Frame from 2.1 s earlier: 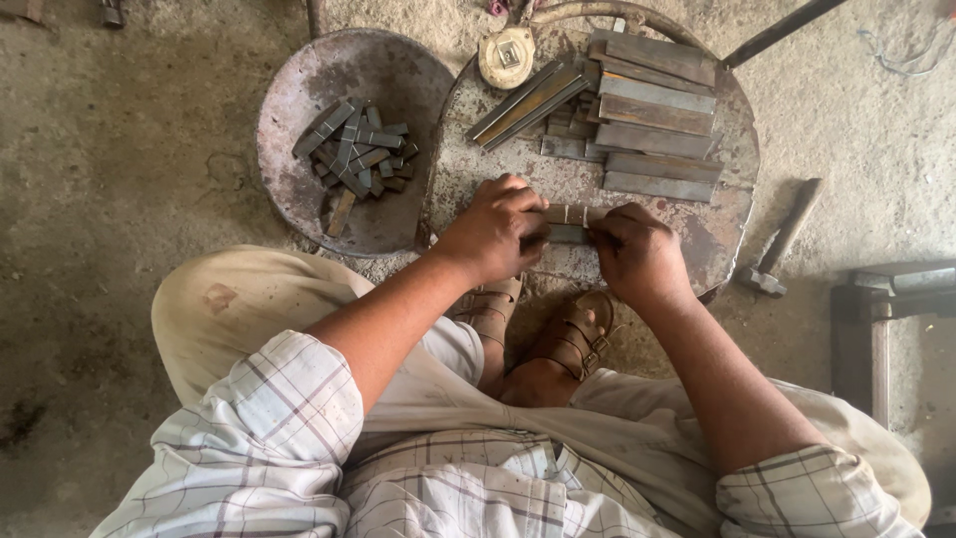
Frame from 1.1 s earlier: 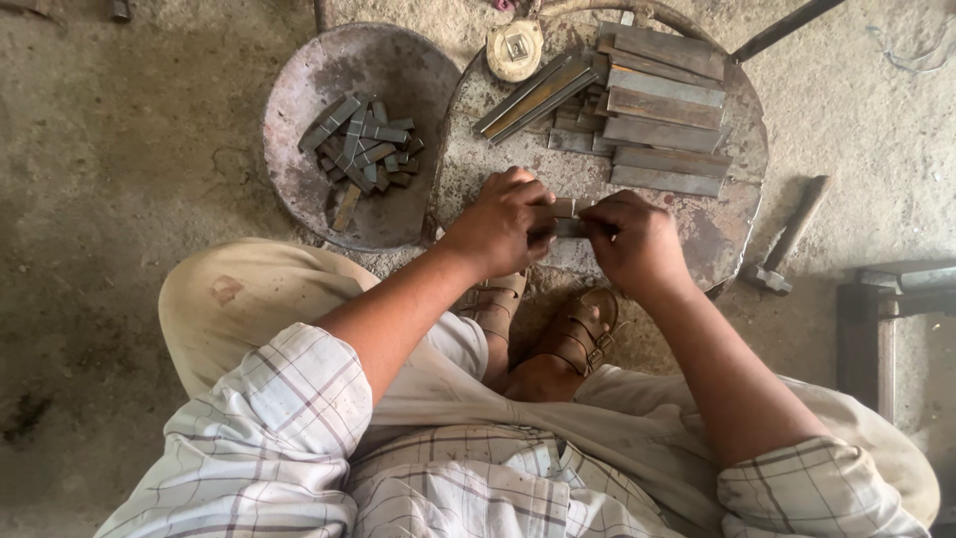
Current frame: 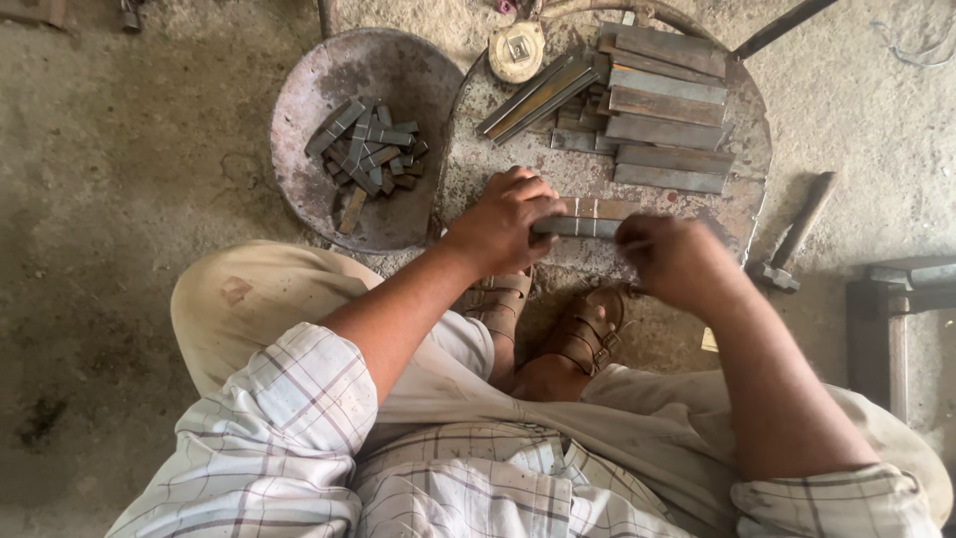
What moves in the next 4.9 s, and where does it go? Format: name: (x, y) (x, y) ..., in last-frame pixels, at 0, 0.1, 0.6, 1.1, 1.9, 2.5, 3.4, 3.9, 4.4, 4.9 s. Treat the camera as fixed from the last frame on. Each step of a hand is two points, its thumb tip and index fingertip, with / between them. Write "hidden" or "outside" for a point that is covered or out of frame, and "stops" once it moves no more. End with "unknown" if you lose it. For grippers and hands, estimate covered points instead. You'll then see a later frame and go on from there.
white chalk piece: (646, 224) (653, 224) (647, 223) (623, 224) (696, 203) (752, 188) (690, 202) (658, 214) (669, 213) (661, 189)
gray metal strip: (586, 227) (585, 229) (583, 230) (574, 232) (457, 193) (361, 161) stops
gray metal strip: hidden hidden hidden hidden hidden (534, 97) (574, 224) stops
left hand: (554, 245)/(558, 214) (547, 250)/(555, 206) (534, 240)/(543, 202) (532, 240)/(536, 220) (449, 174)/(437, 156) (507, 151)/(490, 127) (545, 226)/(529, 219) (548, 237)/(561, 188) (543, 233)/(543, 217) (545, 232)/(552, 184)
right hand: (623, 253)/(618, 247) (644, 229)/(647, 223) (651, 222)/(650, 216) (627, 227)/(618, 223) (704, 158)/(699, 141) (730, 179)/(734, 173) (669, 202)/(671, 193) (638, 227)/(642, 205) (636, 224)/(649, 212) (654, 202)/(666, 182)

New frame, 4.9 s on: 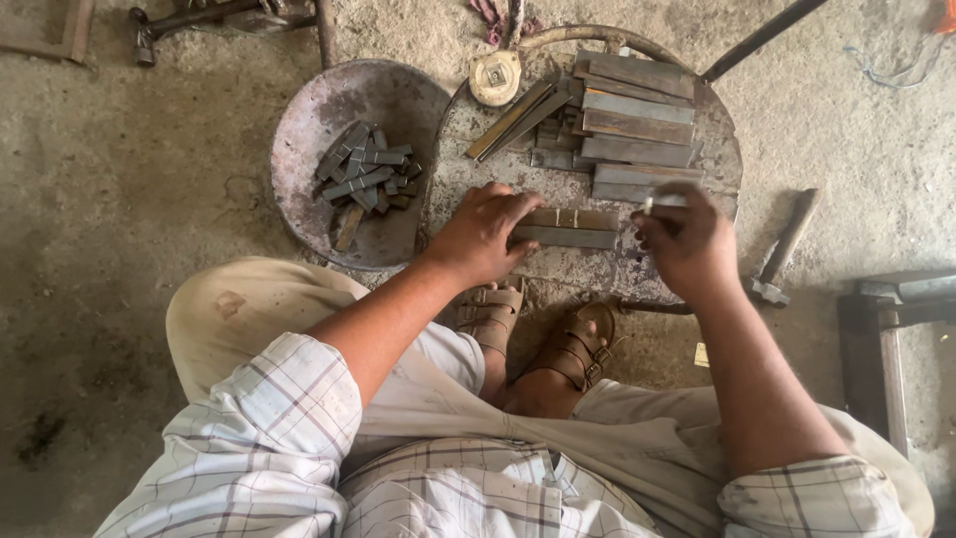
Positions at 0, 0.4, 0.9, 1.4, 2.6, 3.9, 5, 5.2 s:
white chalk piece: (647, 206) (580, 229) (581, 229) (566, 225) (623, 224) (647, 199) (677, 215) (643, 220)
gray metal strip: (565, 238) (566, 235) (565, 235) (563, 235) (573, 235) (358, 179) stops
gray metal strip: hidden hidden hidden hidden (511, 116) (516, 123) (575, 234) (579, 231)
left hand: (535, 249)/(541, 203) (534, 250)/(536, 217) (537, 249)/(532, 232) (537, 252)/(535, 227) (538, 246)/(539, 223) (484, 166)/(474, 147) (545, 255)/(546, 215) (542, 249)/(542, 227)
right hand: (640, 219)/(651, 200) (585, 239)/(585, 226) (588, 235)/(586, 233) (578, 232)/(574, 225) (630, 228)/(626, 224) (656, 208)/(651, 203) (662, 219)/(656, 218) (645, 219)/(640, 214)

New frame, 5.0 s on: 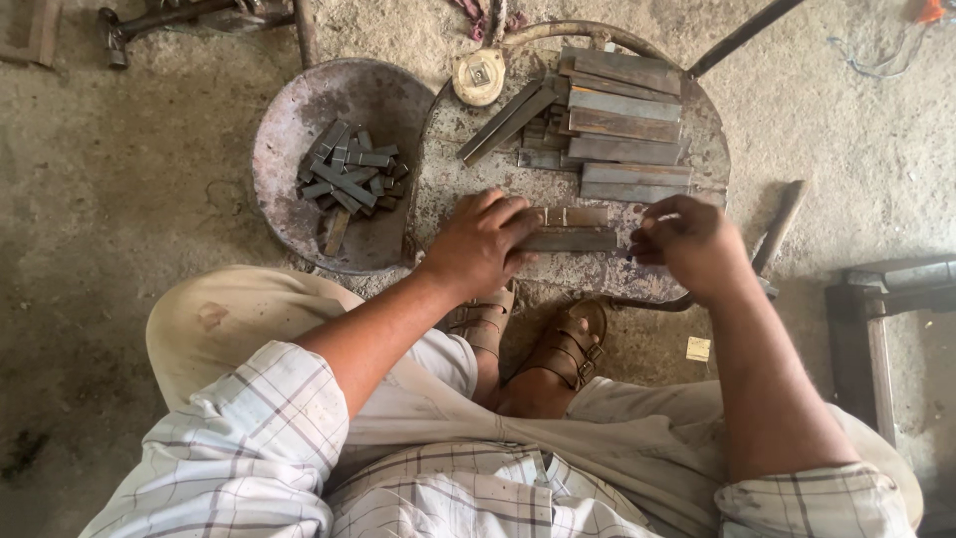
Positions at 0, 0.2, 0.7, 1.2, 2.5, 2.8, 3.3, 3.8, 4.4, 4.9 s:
white chalk piece: (666, 218) (633, 224) (625, 221) hidden (554, 230) (553, 228) (577, 333) (624, 218) stops
gray metal strip: (565, 239) (568, 236) (562, 234) (556, 236) (552, 235) (550, 237) (563, 238) (565, 233) (419, 215) (295, 200)
left hand: (534, 261)/(535, 221) (532, 254)/(531, 232) (526, 249)/(527, 235) (528, 249)/(523, 238) (529, 250)/(524, 236) (526, 251)/(527, 233) (532, 250)/(528, 235) (530, 251)/(533, 224) (391, 170)/(376, 148) (451, 154)/(454, 154)
right hand: (651, 223)/(645, 222) (634, 223)/(629, 218) (626, 222)/(627, 216) (608, 227)/(602, 225) (567, 237)/(562, 230) (564, 239)/(559, 231) (581, 308)/(572, 307) (631, 216)/(623, 212) (643, 213)/(633, 212) (640, 219)/(631, 220)

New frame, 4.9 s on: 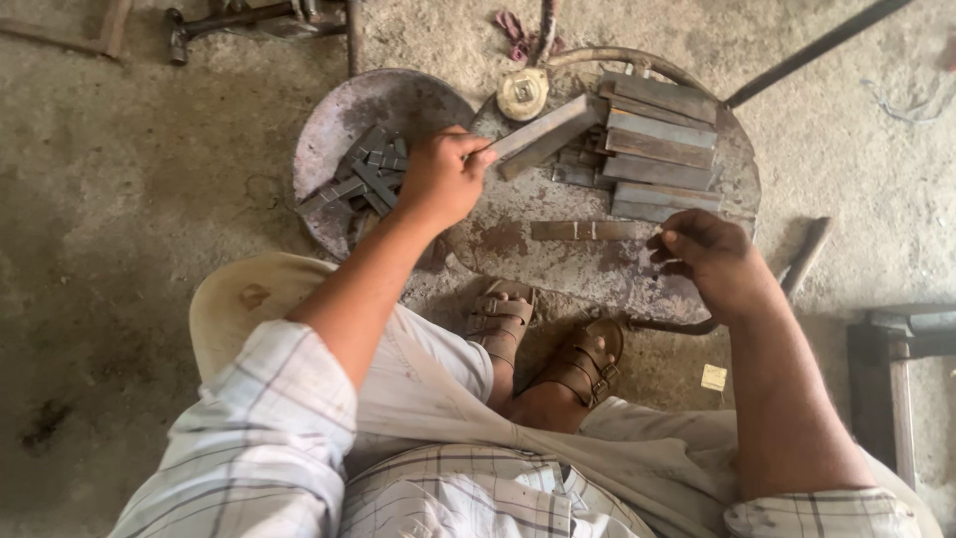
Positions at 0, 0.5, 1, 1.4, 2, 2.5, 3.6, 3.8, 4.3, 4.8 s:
white chalk piece: (659, 230) (682, 220) (649, 232) (643, 231) (599, 237) (600, 235) (581, 234) (593, 309) (646, 232) (669, 214)
gray metal strip: (538, 130) (582, 250) (589, 244) (587, 243) (584, 243) (585, 242) (577, 244) (588, 244) (589, 244) (576, 254)
left hand: (490, 157)/(492, 157) (542, 268)/(536, 234) (561, 266)/(566, 236) (551, 257)/(552, 246) (546, 256)/(548, 245) (552, 257)/(552, 242) (554, 259)/(552, 242) (556, 253)/(555, 238) (556, 256)/(554, 244) (552, 248)/(548, 244)
right hand: (670, 234)/(661, 234) (691, 222)/(682, 221) (659, 234)/(653, 233) (652, 234)/(650, 233) (612, 244)/(607, 232) (614, 243)/(607, 233) (594, 243)/(588, 233) (600, 300)/(592, 297) (658, 234)/(652, 215) (681, 224)/(668, 209)

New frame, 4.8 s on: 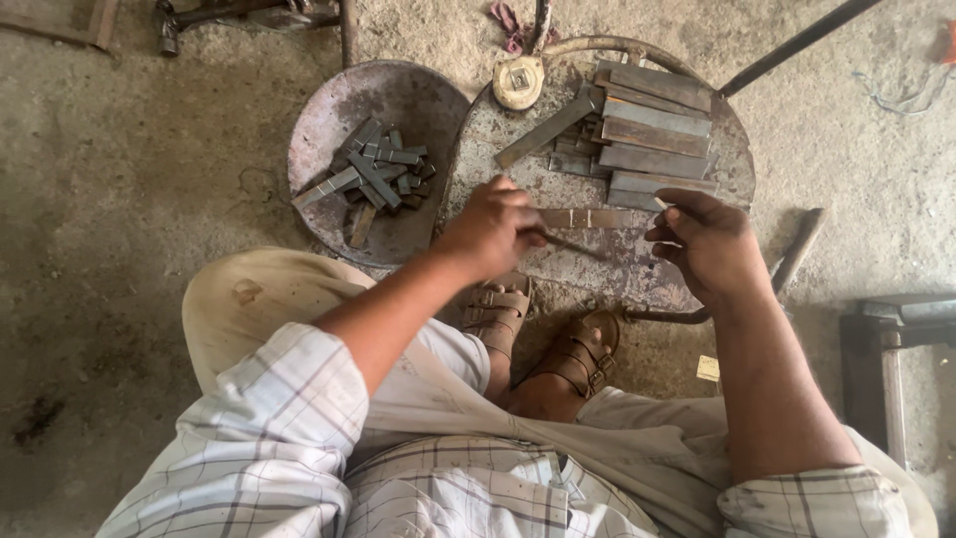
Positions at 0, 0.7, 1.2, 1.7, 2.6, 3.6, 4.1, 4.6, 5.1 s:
white chalk piece: (660, 203) (652, 213) (678, 199) (667, 210) (590, 222) (575, 220) (602, 221) (628, 222) (702, 195)
gray metal strip: (568, 245) (364, 183) stops
gray metal strip: (544, 131) (553, 129) (579, 236) (580, 231) (576, 228) (569, 229) (568, 228) (581, 230) (487, 173)
left hand: (543, 240)/(539, 236) (520, 167)/(514, 141) (526, 240)/(526, 237) (550, 247)/(554, 207) (548, 242)/(549, 226) (549, 243)/(547, 228) (552, 244)/(546, 230) (546, 242)/(544, 227) (434, 150)/(443, 160)
right hand: (673, 213)/(660, 198) (660, 221)/(650, 213) (684, 207)/(673, 199) (674, 221)/(663, 210) (599, 234)/(597, 226) (588, 226)/(584, 215) (582, 230)/(580, 236) (636, 227)/(634, 219) (704, 194)/(696, 186)

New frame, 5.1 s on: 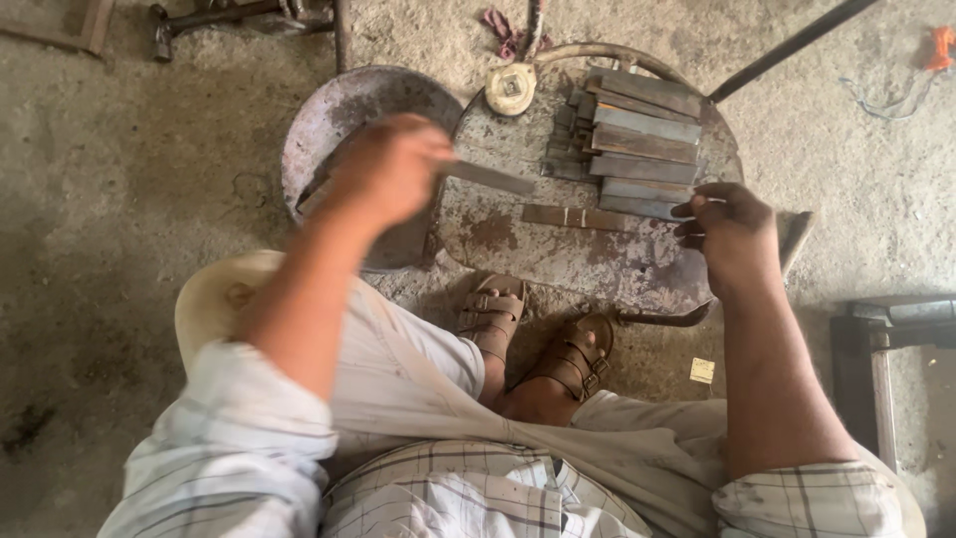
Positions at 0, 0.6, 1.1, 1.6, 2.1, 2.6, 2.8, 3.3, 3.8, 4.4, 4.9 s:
white chalk piece: (698, 200) (695, 164) (697, 157) (633, 223) (643, 216) (639, 215) (643, 210) (583, 222) (578, 222) (572, 221) hidden
gray metal strip: (485, 178) (341, 178) stops
brown metal strip: hidden (644, 168) (641, 161) (566, 232) (575, 230) (573, 230) (570, 230) (568, 228) stops
left hand: (434, 155)/(443, 164) (584, 209)/(582, 143) (590, 203)/(585, 163) (520, 248)/(524, 223) (533, 241)/(537, 212) (522, 237)/(535, 227) (524, 237)/(533, 227) (522, 238)/(530, 228) (533, 233)/(528, 229) (521, 240)/(519, 235) (536, 233)/(528, 233)
right hand: (699, 200)/(692, 192) (706, 172)/(700, 162) (700, 165)/(693, 158) (641, 229)/(632, 225) (651, 222)/(639, 218) (646, 220)/(633, 216) (648, 215)/(644, 210) (592, 235)/(591, 224) (592, 231)/(588, 228) (583, 229)/(581, 218) (587, 271)/(583, 270)

